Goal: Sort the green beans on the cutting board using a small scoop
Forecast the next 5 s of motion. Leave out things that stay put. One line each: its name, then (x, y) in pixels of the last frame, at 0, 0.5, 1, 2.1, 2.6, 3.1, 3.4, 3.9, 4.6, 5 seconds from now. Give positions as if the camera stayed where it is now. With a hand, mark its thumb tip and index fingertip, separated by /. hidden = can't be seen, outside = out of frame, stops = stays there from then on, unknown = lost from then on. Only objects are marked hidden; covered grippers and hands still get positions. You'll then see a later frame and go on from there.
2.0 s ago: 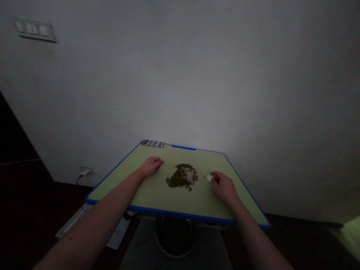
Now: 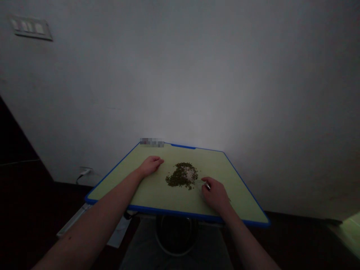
small clear plastic scoop: (199, 184) (202, 186) (206, 185) (201, 180) (198, 182) (194, 183) (191, 187) (189, 199) (190, 206) (180, 185)
right hand: (205, 185)/(202, 179) (208, 186)/(205, 180) (212, 185)/(209, 180) (207, 182)/(204, 176) (205, 184)/(200, 179) (201, 184)/(196, 179) (199, 186)/(193, 182) (198, 197)/(192, 192) (199, 204)/(193, 198) (188, 184)/(182, 180)

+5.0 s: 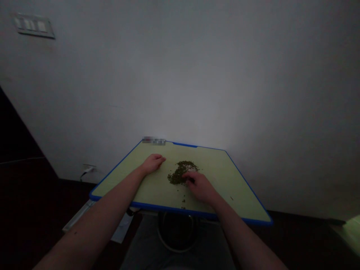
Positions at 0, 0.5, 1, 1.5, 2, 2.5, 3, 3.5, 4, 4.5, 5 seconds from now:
small clear plastic scoop: (182, 183) (182, 196) (189, 203) (170, 190) (182, 201) (176, 198) (173, 190) (196, 193) (204, 190) (208, 183) (209, 176)
right hand: (191, 182)/(185, 178) (192, 192)/(183, 188) (199, 203)/(192, 196) (180, 188)/(173, 185) (191, 197)/(183, 193) (182, 206)/(177, 201) (172, 205)/(169, 196) (201, 209)/(193, 198) (216, 203)/(205, 193) (217, 194)/(209, 187) (220, 184)/(213, 178)

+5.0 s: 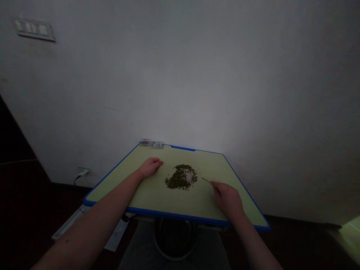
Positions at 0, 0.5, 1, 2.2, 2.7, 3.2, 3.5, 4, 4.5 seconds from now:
small clear plastic scoop: (206, 180) (202, 188) (207, 174) (199, 175) (207, 167) (201, 176) (209, 182) (208, 183) (210, 186)
right hand: (216, 188)/(210, 182) (212, 199)/(205, 193) (215, 180)/(210, 175) (208, 181)/(202, 174) (215, 174)/(211, 167) (211, 182)/(204, 174) (218, 188)/(212, 179) (215, 184)/(211, 178) (218, 188)/(213, 182)

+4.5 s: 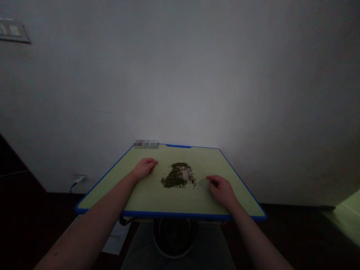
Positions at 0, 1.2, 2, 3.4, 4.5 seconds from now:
small clear plastic scoop: (204, 182) (202, 183) (203, 182) (193, 191) (175, 196)
right hand: (212, 184)/(207, 178) (211, 185)/(205, 179) (212, 185)/(205, 178) (204, 192)/(197, 186) (185, 193)/(179, 187)

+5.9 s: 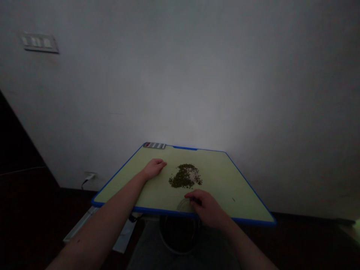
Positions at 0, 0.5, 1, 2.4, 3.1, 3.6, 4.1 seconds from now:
small clear plastic scoop: (184, 204) (210, 190) (213, 184) (216, 178) (210, 183) (210, 183) (217, 178)
right hand: (195, 203)/(187, 197) (218, 191)/(214, 185) (220, 186)/(216, 180) (221, 179)/(219, 174) (218, 183)/(214, 178) (216, 182)/(212, 176) (222, 180)/(220, 175)

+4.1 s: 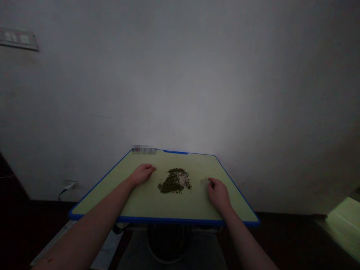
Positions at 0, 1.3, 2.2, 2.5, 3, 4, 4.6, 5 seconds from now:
small clear plastic scoop: (205, 182) (197, 187) (199, 185) (204, 182) (197, 186) (195, 188) (198, 189) (196, 191)
right hand: (210, 184)/(208, 179) (204, 189)/(200, 184) (205, 187)/(202, 181) (209, 184)/(208, 179) (204, 187)/(201, 182) (203, 188)/(199, 183) (206, 188)/(203, 184) (204, 191)/(200, 186)

